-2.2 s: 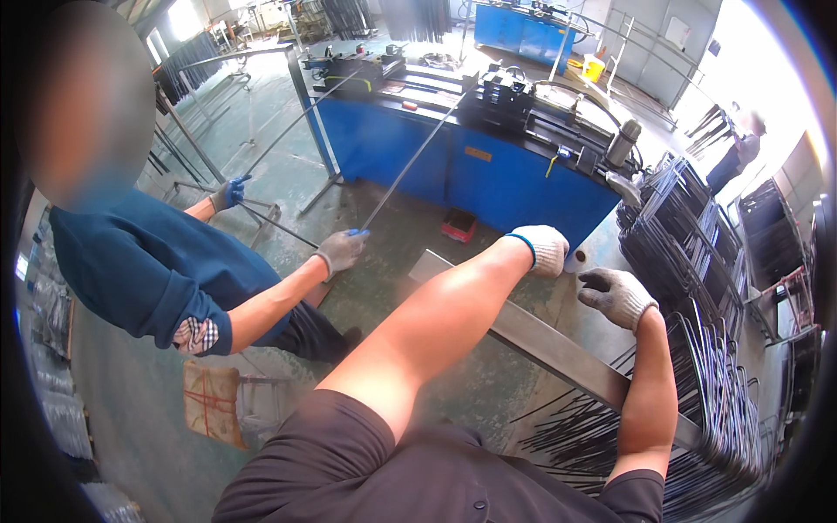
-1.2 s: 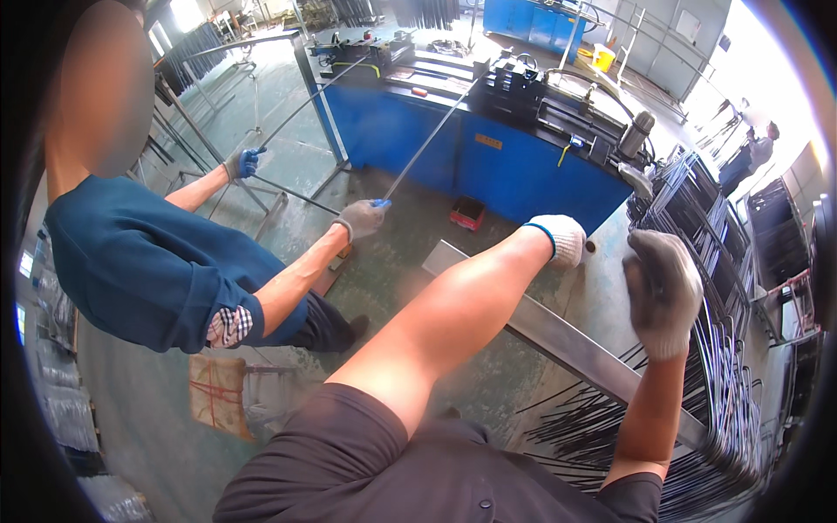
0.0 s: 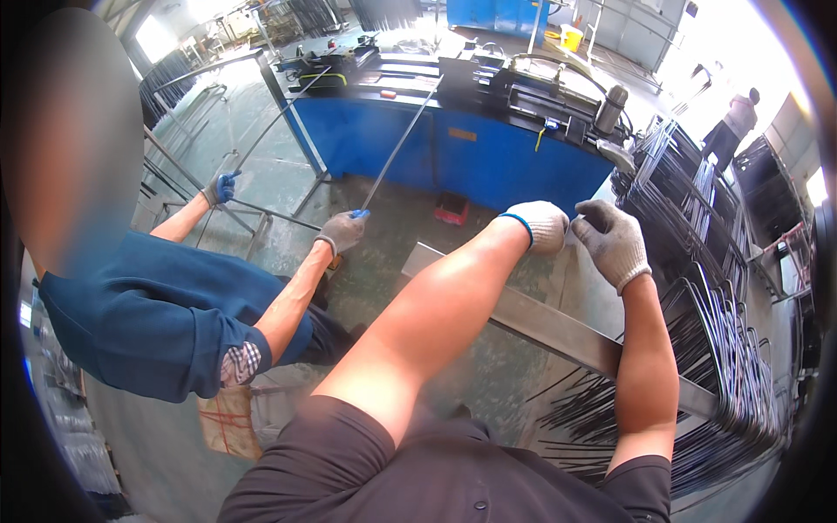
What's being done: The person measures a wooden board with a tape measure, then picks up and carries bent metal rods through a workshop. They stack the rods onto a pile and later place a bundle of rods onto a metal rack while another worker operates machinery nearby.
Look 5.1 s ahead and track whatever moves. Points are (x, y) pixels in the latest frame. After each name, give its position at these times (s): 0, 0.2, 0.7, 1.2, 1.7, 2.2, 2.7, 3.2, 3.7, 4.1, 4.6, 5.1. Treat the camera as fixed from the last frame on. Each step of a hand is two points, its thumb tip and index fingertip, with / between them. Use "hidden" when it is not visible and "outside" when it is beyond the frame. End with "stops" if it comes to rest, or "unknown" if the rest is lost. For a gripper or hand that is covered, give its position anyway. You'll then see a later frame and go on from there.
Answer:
U-shaped bent metal rod: (279, 214) (279, 214) (279, 214) (279, 214) (279, 214) (279, 214) (279, 214) (614, 411) (679, 423) (697, 400) hidden hidden
left hand: (556, 242)/(557, 239) (556, 238)/(554, 238) (552, 233)/(554, 226) (470, 406)/(477, 395) (366, 464)/(365, 461) (360, 461)/(359, 457) (366, 455)/(365, 453) (364, 453)/(363, 449) (367, 454)/(370, 451) (374, 451)/(374, 446) (383, 466)/(382, 461) (386, 466)/(385, 461)
right hand: (577, 225)/(582, 211) (569, 226)/(571, 215) (572, 207)/(572, 199) (580, 339)/(590, 330) (526, 468)/(529, 466) (507, 469)/(513, 465) (519, 442)/(525, 427) (617, 435)/(552, 408) (642, 461)/(638, 457) (666, 450)/(664, 447) (623, 466)/(632, 462) (647, 433)/(668, 432)

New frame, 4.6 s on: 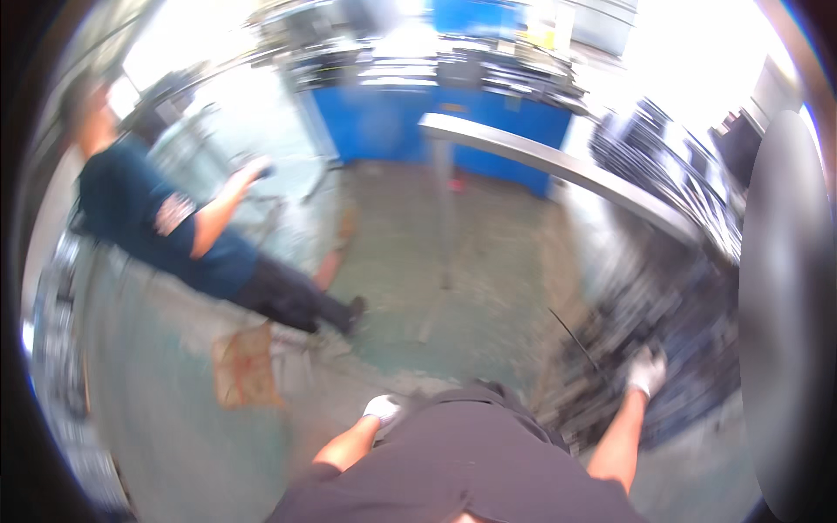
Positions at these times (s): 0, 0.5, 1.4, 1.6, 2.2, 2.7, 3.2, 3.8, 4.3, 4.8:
right hand: (648, 345)/(656, 344) (658, 293)/(678, 289) (525, 320)/(530, 309) (522, 330)/(527, 321) (517, 344)/(523, 335) stops

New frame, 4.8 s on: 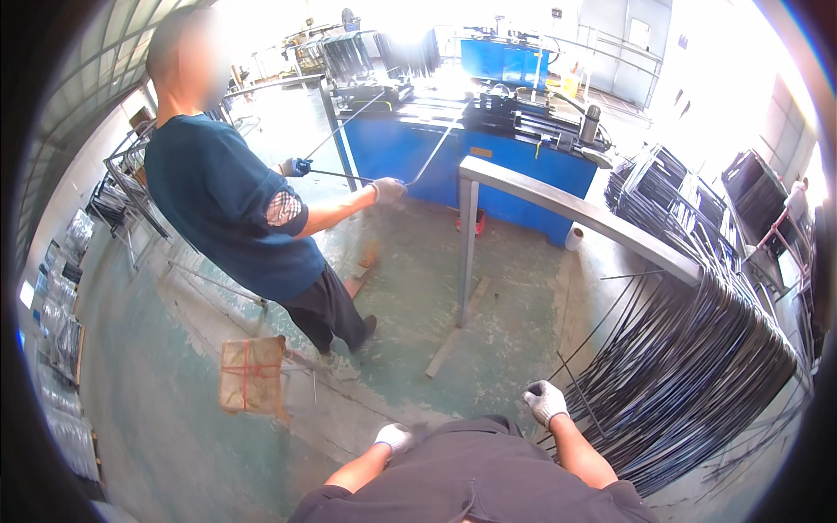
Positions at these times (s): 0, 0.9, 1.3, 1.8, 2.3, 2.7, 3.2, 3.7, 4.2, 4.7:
U-shaped bent metal rod: (343, 175) (343, 175) (343, 175) (343, 175) (343, 175) (343, 175) (343, 175) (343, 175) (343, 175) (611, 237)
right hand: (526, 395)/(532, 390) (524, 396)/(529, 391) (523, 395)/(528, 390) (521, 394)/(526, 389) (521, 397)/(526, 392) (521, 397)/(527, 393) (521, 400)/(527, 395) (521, 393)/(526, 388) (578, 243)/(535, 237) (627, 300)/(600, 306)

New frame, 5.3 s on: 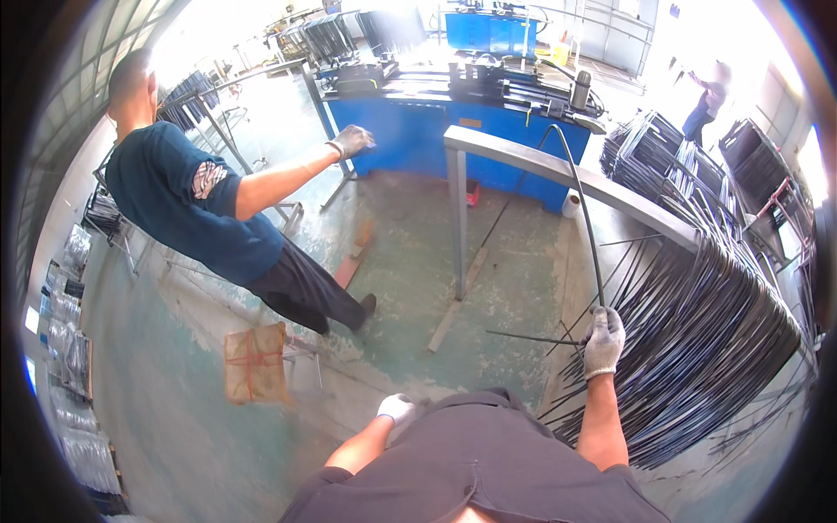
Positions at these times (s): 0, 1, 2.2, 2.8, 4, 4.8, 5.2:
U-shaped bent metal rod: (586, 216) (610, 248) (644, 266) (646, 263) hidden hidden hidden
left hand: (413, 405)/(412, 404) (417, 406)/(413, 405) (414, 408)/(413, 409) (414, 408)/(414, 408) (385, 451)/(386, 449) (315, 506)/(318, 506) (236, 496)/(238, 496)
right hand: (601, 310)/(594, 313) (620, 345)/(621, 348) (620, 360)/(632, 359) (629, 351)/(643, 348) (373, 377)/(368, 362) (214, 440)/(216, 437) (180, 432)/(181, 434)

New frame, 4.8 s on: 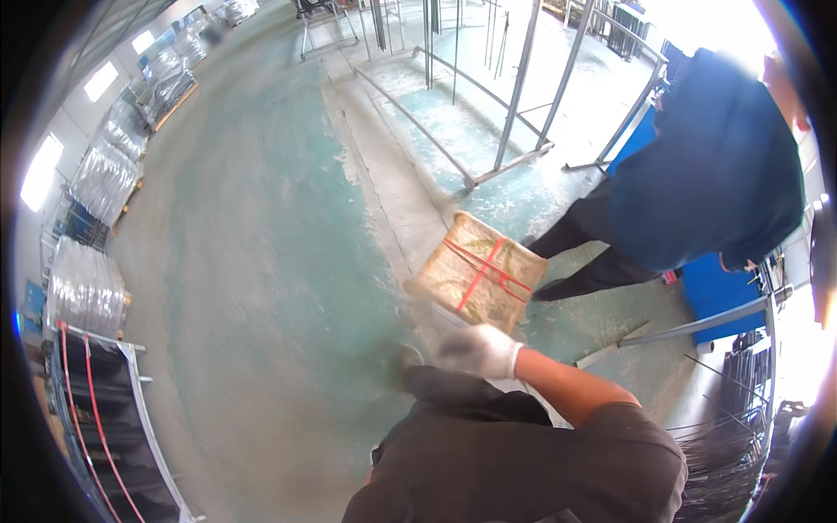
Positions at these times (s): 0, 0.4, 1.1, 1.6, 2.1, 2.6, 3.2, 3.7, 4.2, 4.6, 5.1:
left hand: (391, 441)/(387, 439) (291, 371)/(293, 372) (305, 187)/(307, 187) (400, 44)/(403, 45) outside outside outside outside outside outside (471, 16)/(480, 25)
right hand: (451, 367)/(447, 360) (387, 318)/(373, 316) (352, 159)/(359, 164) (435, 50)/(453, 43) (487, 31)/(508, 27) (491, 25)/(507, 19) (502, 73)/(513, 80) (495, 75)/(506, 80) (482, 73)/(494, 78) (463, 66)/(479, 70) (505, 40)/(529, 51)

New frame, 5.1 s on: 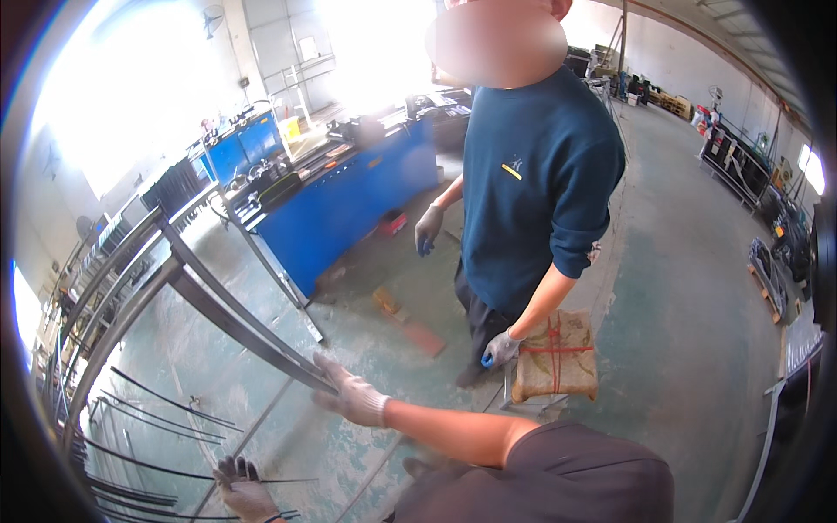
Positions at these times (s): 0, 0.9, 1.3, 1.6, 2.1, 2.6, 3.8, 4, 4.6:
bundle of bent black metal rods: hidden hidden hidden hidden hidden hidden (113, 423) (116, 403) (148, 374)
left hand: (218, 459)/(227, 445) outside unknown
right hand: (320, 397)/(324, 358) (364, 522)/(373, 510) outside/(359, 520) outside outside outside (163, 513)/(152, 472) (154, 503)/(142, 464) (177, 468)/(172, 448)

